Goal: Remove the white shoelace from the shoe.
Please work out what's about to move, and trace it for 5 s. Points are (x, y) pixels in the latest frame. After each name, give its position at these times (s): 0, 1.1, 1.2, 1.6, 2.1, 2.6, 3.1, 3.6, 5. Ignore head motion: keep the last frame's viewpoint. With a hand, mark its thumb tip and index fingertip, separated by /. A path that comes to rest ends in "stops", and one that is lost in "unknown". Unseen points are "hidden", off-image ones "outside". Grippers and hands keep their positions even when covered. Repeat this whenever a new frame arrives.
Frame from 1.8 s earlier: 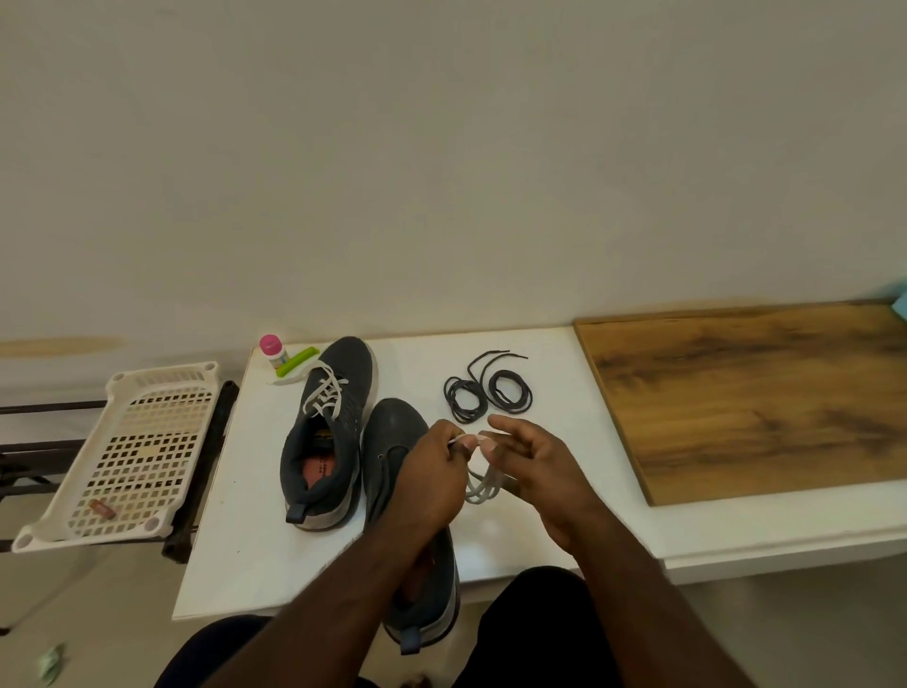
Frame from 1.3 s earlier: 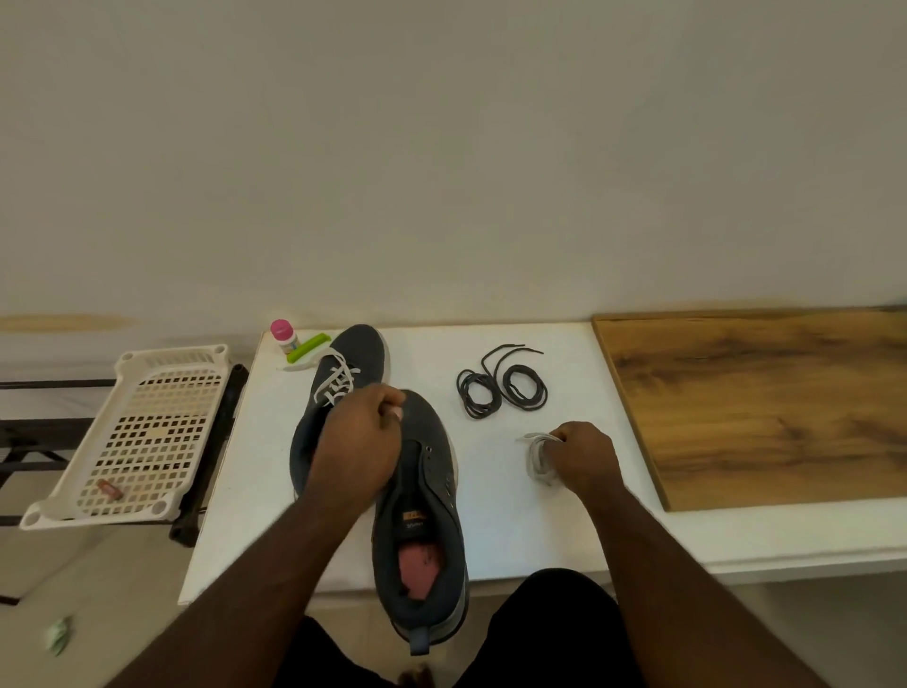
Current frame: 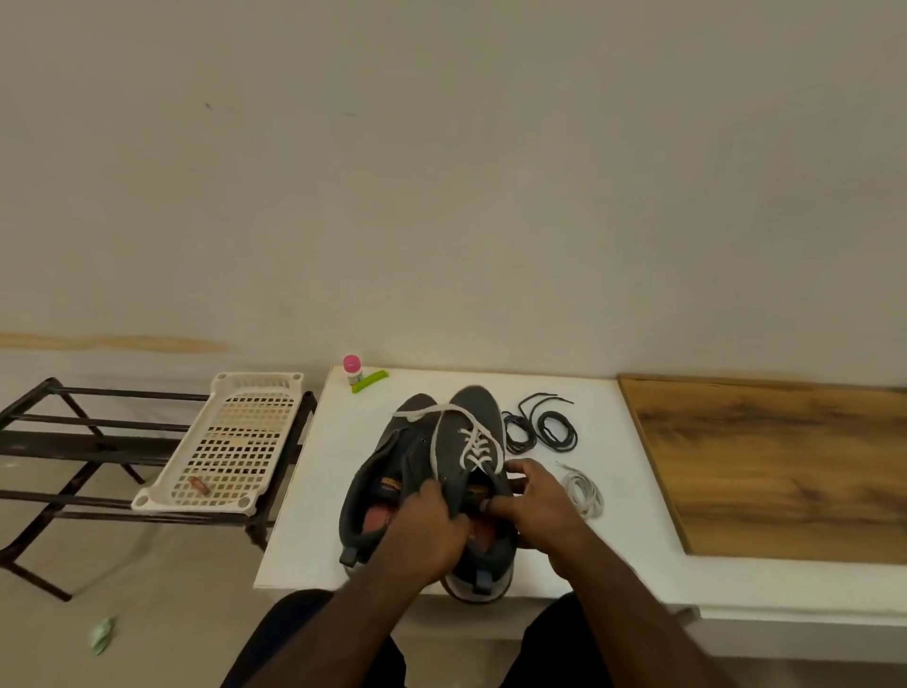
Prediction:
dark grey sneaker: (473, 491) (457, 512) (457, 512) (457, 512) (456, 511) (455, 518) (455, 521) stops
white shoelace: (473, 443) (454, 457) (454, 459) (458, 469) (454, 467) (457, 479) (459, 486) (463, 486) (470, 484)
left hand: (463, 511)/(447, 494) (451, 475)/(436, 465) (456, 478)/(452, 479) (391, 404)/(387, 393) (454, 494)/(470, 476) (435, 483)/(442, 479) (440, 498)/(443, 492) (450, 493)/(449, 472) (446, 509)/(439, 502)
right hand: (477, 507)/(494, 474) (462, 476)/(468, 488) (470, 474)/(471, 478) (478, 416)/(471, 394) (465, 505)/(475, 491) (482, 510)/(488, 493) (475, 508)/(480, 494) (470, 507)/(476, 492) (493, 475)/(486, 463)

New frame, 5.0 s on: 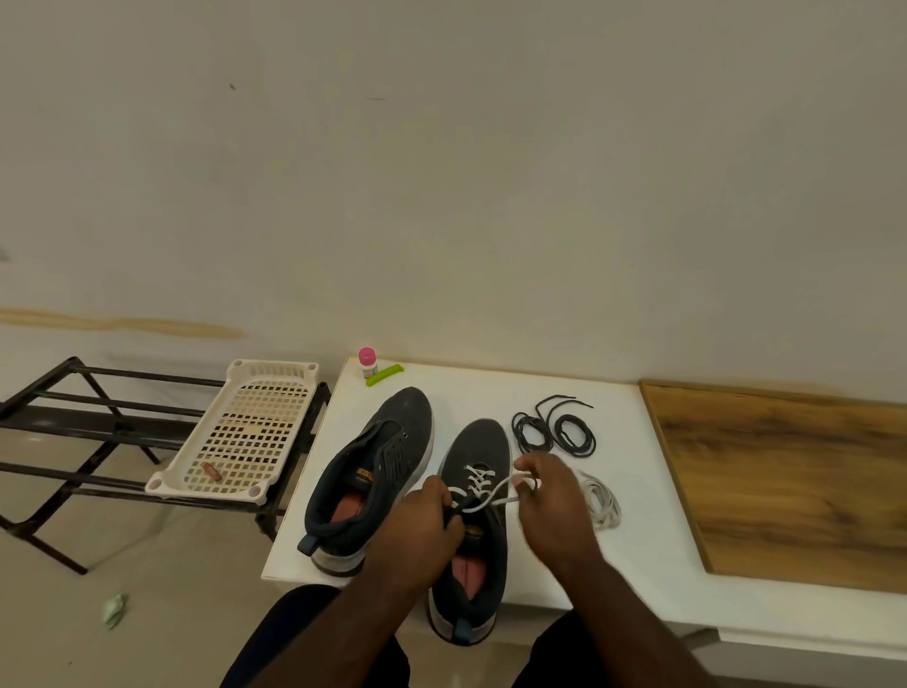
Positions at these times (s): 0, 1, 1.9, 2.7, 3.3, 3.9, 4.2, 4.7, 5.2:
white shoelace: (483, 487) (487, 490) (478, 488) (491, 498) (469, 489) (461, 487) (474, 493) (455, 487) (454, 484)
left hand: (458, 512)/(452, 504) (454, 514)/(446, 510) (466, 517)/(474, 484) (476, 497)/(479, 493) (454, 488)/(462, 477) (435, 457)/(429, 456) (465, 491)/(469, 479) (410, 455)/(418, 441) (414, 454)/(419, 446)
right hand: (509, 480)/(502, 466) (585, 469)/(580, 481) (496, 522)/(502, 507) (486, 513)/(496, 509) (489, 517)/(496, 500) stops

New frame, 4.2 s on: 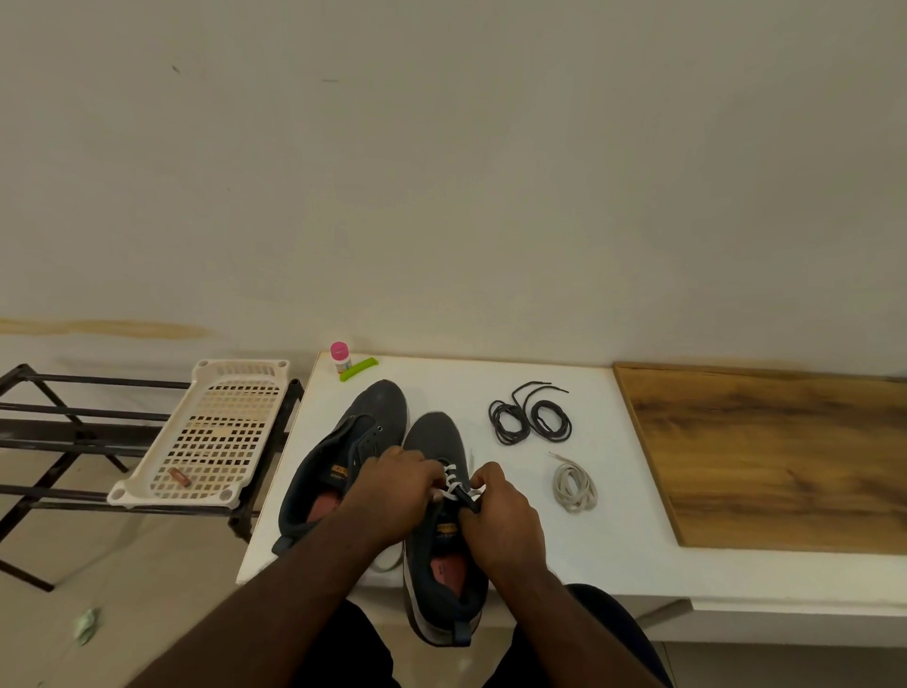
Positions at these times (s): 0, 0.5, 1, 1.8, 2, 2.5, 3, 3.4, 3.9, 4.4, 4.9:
white shoelace: (451, 484) (431, 479) (430, 476) (446, 484) (442, 481) (425, 474) (427, 474) (436, 481) (433, 476) (449, 482) (449, 482)
left hand: (442, 482)/(445, 470) (384, 450)/(392, 434) (388, 448)/(394, 439) (434, 474)/(432, 466) (439, 494)/(439, 481) (433, 518)/(418, 502) (423, 503)/(416, 510) (426, 504)/(422, 513) (430, 501)/(426, 512) stops
right hand: (469, 504)/(472, 489) (467, 505)/(472, 489) (467, 506)/(472, 488) (453, 506)/(460, 489) (461, 479)/(450, 469) (438, 493)/(439, 496) (436, 491)/(438, 489) (446, 493)/(442, 484) (442, 499)/(442, 486) (470, 487)/(467, 473) (481, 482)/(481, 452)

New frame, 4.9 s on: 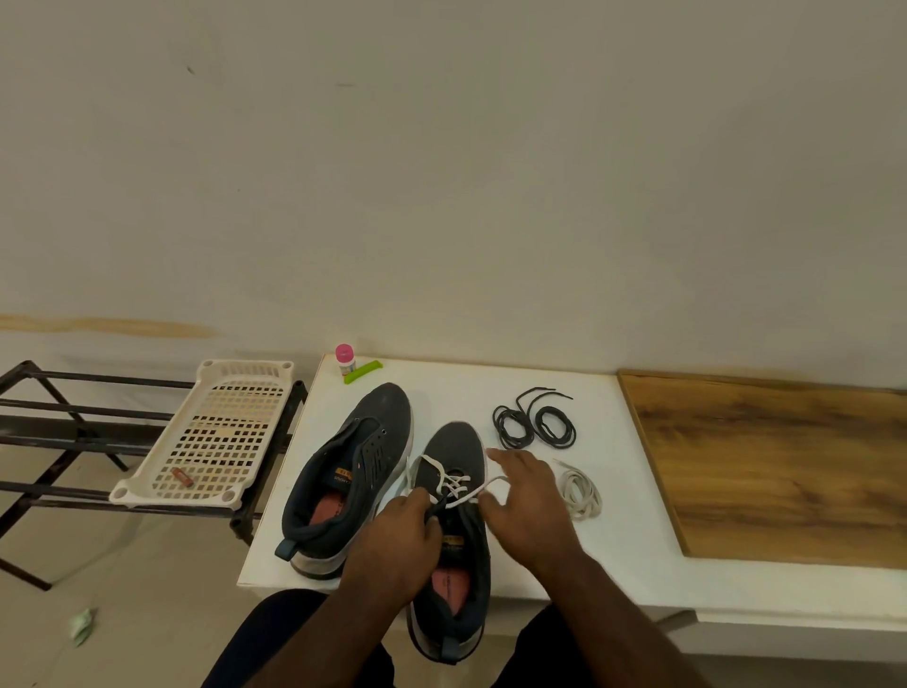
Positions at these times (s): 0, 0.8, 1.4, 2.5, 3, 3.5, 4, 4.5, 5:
white shoelace: (453, 487) (443, 479) (453, 487) (454, 488) (458, 495) (467, 502) (458, 493) (443, 489) (443, 492)
left hand: (436, 508)/(433, 514) (438, 507)/(436, 508) (443, 511)/(437, 516) (441, 518)/(431, 518) (424, 525)/(425, 511) (461, 491)/(468, 484) (447, 484)/(462, 477) (422, 469)/(433, 466) (423, 460)/(425, 453)
right hand: (486, 488)/(486, 457) (450, 494)/(456, 490) (464, 505)/(460, 497) (491, 511)/(495, 492) (489, 521)/(494, 520) (476, 510)/(483, 511) (474, 513)/(480, 508) (470, 510)/(479, 507) (469, 523)/(475, 516)

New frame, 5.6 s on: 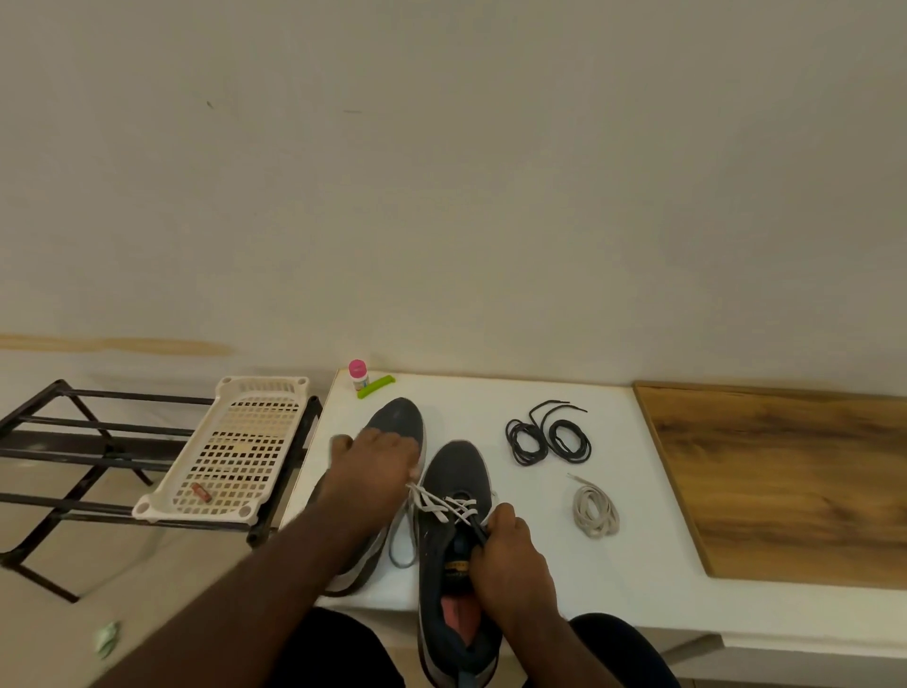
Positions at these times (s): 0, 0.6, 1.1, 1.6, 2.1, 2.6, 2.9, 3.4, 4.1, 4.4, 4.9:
white shoelace: (441, 506) (451, 507) (435, 505) (426, 499) (439, 510) (463, 507) (437, 511) (439, 509) (461, 509) (448, 509) (460, 509)
left hand: (410, 467)/(414, 457) (426, 487)/(440, 475) (402, 467)/(411, 433) (440, 517)/(434, 530) (441, 519)/(439, 527) (440, 519)/(433, 532) (438, 517)/(433, 527) (440, 518)/(434, 527) (444, 520)/(437, 531) stops
right hand: (481, 538)/(486, 533) (480, 537)/(486, 531) (470, 537)/(487, 533) (452, 513)/(452, 521) (450, 510)/(454, 505) (514, 482)/(513, 474) (457, 508)/(461, 506) (452, 511)/(457, 511) (493, 505)/(495, 482) (469, 501)/(472, 502) (474, 534)/(488, 524)

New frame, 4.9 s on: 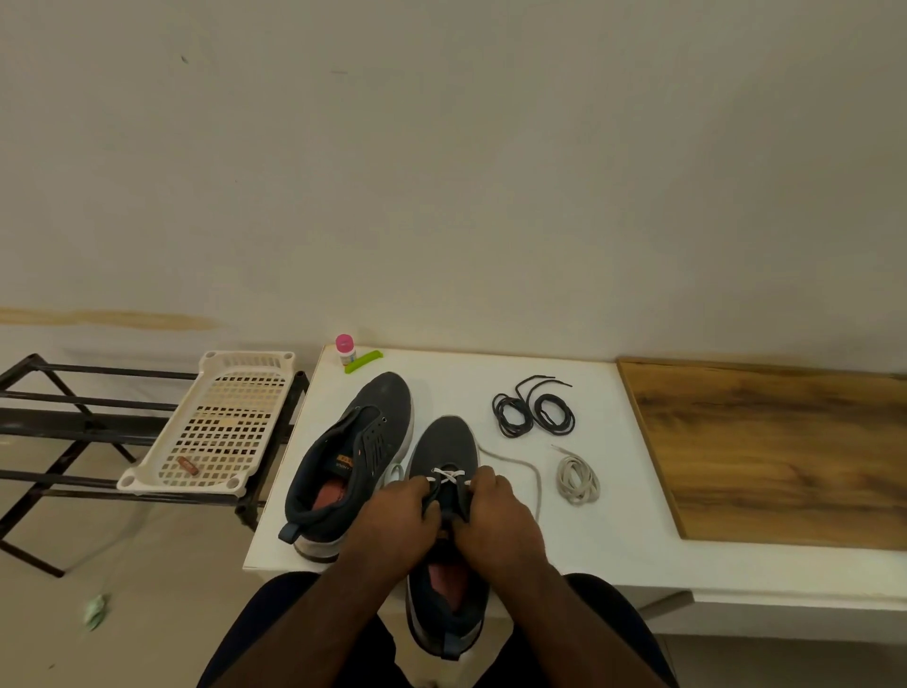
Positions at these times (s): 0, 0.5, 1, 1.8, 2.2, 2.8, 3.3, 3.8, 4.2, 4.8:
white shoelace: (448, 477) (470, 481) (437, 473) (465, 477) (434, 472) (433, 470) (448, 471) (430, 464) stops
left hand: (433, 492)/(427, 500) (461, 488)/(466, 464) (409, 447)/(419, 442) (451, 475)/(453, 463) (415, 449)/(414, 432) (404, 437)/(404, 422) (431, 452)/(431, 439) (454, 487)/(437, 467) (429, 484)/(425, 489) (434, 486)/(428, 488)
right hand: (461, 501)/(474, 491) (477, 494)/(488, 501) (484, 496)/(487, 497) (477, 492)/(485, 495) (480, 493)/(486, 492) (482, 494)/(488, 494) (486, 492)/(491, 493) (473, 467)/(463, 466) (490, 455)/(487, 452) (476, 458)/(477, 451)

